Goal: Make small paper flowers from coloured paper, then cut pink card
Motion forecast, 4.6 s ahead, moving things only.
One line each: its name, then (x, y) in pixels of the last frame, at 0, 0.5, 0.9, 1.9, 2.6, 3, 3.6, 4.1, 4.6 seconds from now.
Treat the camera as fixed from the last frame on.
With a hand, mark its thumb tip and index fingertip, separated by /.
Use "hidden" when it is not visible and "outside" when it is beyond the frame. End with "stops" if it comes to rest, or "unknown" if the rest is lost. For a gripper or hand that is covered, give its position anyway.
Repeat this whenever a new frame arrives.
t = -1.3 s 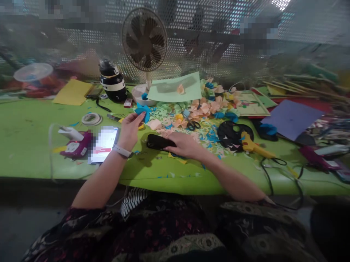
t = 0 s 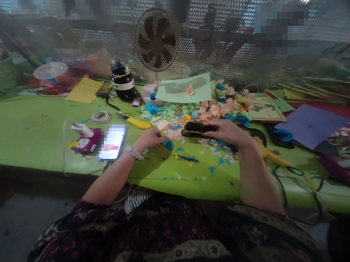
black stapler: (200, 130) (212, 125) (196, 134) (205, 131) stops
small pink card piece: hidden hidden hidden (174, 123) (169, 118) (174, 128) (173, 127) (175, 129) (174, 130)
left hand: (169, 140)/(161, 144) (170, 145)/(159, 148) (169, 133)/(159, 139) (165, 131)/(164, 128) (162, 123)/(163, 123) (171, 126)/(167, 129) (170, 125)/(169, 125) (175, 130)/(174, 126) (176, 132)/(175, 125)
right hand: (202, 133)/(201, 131) (212, 129)/(210, 125) (197, 136)/(194, 134) (171, 119)/(170, 118) (171, 114)/(173, 115) (178, 126)/(176, 121) (176, 129)/(176, 131) (179, 128)/(178, 130) (178, 129)/(179, 130)

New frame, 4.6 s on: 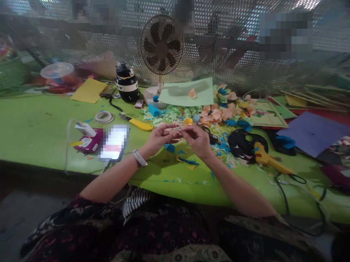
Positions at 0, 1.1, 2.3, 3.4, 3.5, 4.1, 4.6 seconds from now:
left hand: (178, 135)/(177, 128) (178, 135)/(175, 127) (176, 133)/(172, 125) (175, 129)/(172, 133) (176, 130)/(172, 134) (179, 136)/(177, 138) (178, 138)/(178, 140)
right hand: (181, 132)/(181, 133) (179, 131)/(185, 140) (182, 135)/(183, 138) (180, 137)/(177, 136) (180, 137)/(177, 138) (178, 133)/(181, 135) (177, 135)/(181, 137)

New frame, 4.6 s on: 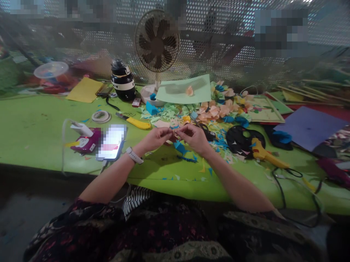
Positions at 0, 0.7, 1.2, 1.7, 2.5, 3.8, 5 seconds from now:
black-handled scissors: hidden hidden hidden hidden (205, 123) (182, 133) (180, 133)
left hand: (175, 136)/(175, 138) (173, 135)/(174, 139) (174, 135)/(173, 139) (177, 137)/(173, 140) (176, 132)/(172, 134) (169, 122)/(167, 125) (172, 124)/(168, 129)
right hand: (175, 132)/(179, 134) (173, 134)/(178, 137) (174, 132)/(181, 134) (174, 132)/(180, 138) (203, 125)/(207, 128) (180, 139)/(187, 139) (176, 143)/(184, 142)

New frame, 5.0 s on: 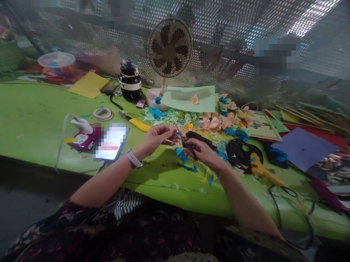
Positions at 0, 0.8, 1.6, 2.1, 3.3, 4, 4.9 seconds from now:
black-handled scissors: (185, 141) (185, 141) (186, 143) (187, 143) (201, 132) (209, 134) (209, 134)
right hand: (180, 151)/(187, 151) (180, 150)/(188, 150) (180, 151)/(189, 150) (181, 150)/(189, 150) (194, 136)/(199, 139) (208, 137)/(208, 136) (206, 136)/(207, 133)

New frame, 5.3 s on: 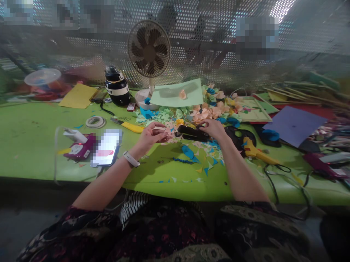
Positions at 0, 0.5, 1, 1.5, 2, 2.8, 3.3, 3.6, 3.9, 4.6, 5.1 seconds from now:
blue paper piece: (189, 152) (189, 152) (189, 152) (189, 152) (189, 152) (189, 152) (189, 152) (189, 152) (189, 139) (172, 133) (174, 136)
small pink card piece: (168, 134) (168, 134) (171, 135) (170, 136) (169, 136) (171, 137) (175, 135) (193, 120) (191, 121) (176, 136) (176, 138)
left hand: (169, 133)/(163, 128) (170, 133)/(163, 130) (171, 137)/(165, 133) (173, 138)/(166, 133) (173, 140)/(167, 133) (170, 135)/(166, 129) (177, 136)/(173, 129) (186, 145)/(179, 142) (186, 141)/(178, 139) (173, 137)/(174, 135) (171, 139)/(172, 138)
right hand: (200, 128)/(200, 125) (200, 122)/(199, 123) (175, 136)/(170, 134) (173, 138)/(169, 137) (172, 141)/(169, 141) (177, 139)/(173, 143) (178, 136)/(177, 135) (194, 120)/(194, 122) (192, 123)/(192, 124) (174, 136)/(177, 134) (174, 137)/(178, 135)

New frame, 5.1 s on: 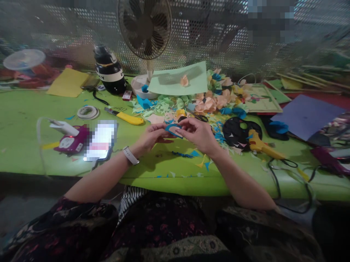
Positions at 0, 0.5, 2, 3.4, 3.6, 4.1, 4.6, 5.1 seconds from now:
blue paper piece: (173, 129) (174, 129) (174, 130) (173, 128) (169, 127) (163, 123) (162, 129) (167, 137)
black stapler: (188, 122) (188, 122) (188, 122) (188, 122) (188, 122) (190, 122) (183, 134) (184, 135)
small pink card piece: (175, 131) (174, 132) (174, 131) (173, 129) (170, 127) (163, 123) (163, 129) (167, 136)
left hand: (170, 132)/(172, 131) (173, 131)/(172, 132) (173, 130)/(170, 131) (171, 131)/(167, 131) (168, 128)/(165, 128) (163, 124)/(159, 123) (162, 129)/(160, 130) (170, 139)/(166, 138)
right hand: (173, 130)/(178, 128) (172, 130)/(176, 129) (173, 131)/(178, 133) (183, 127)/(184, 126) (204, 109)/(205, 110) (193, 123)/(192, 119) (186, 138)/(183, 133) (186, 138)/(184, 134)

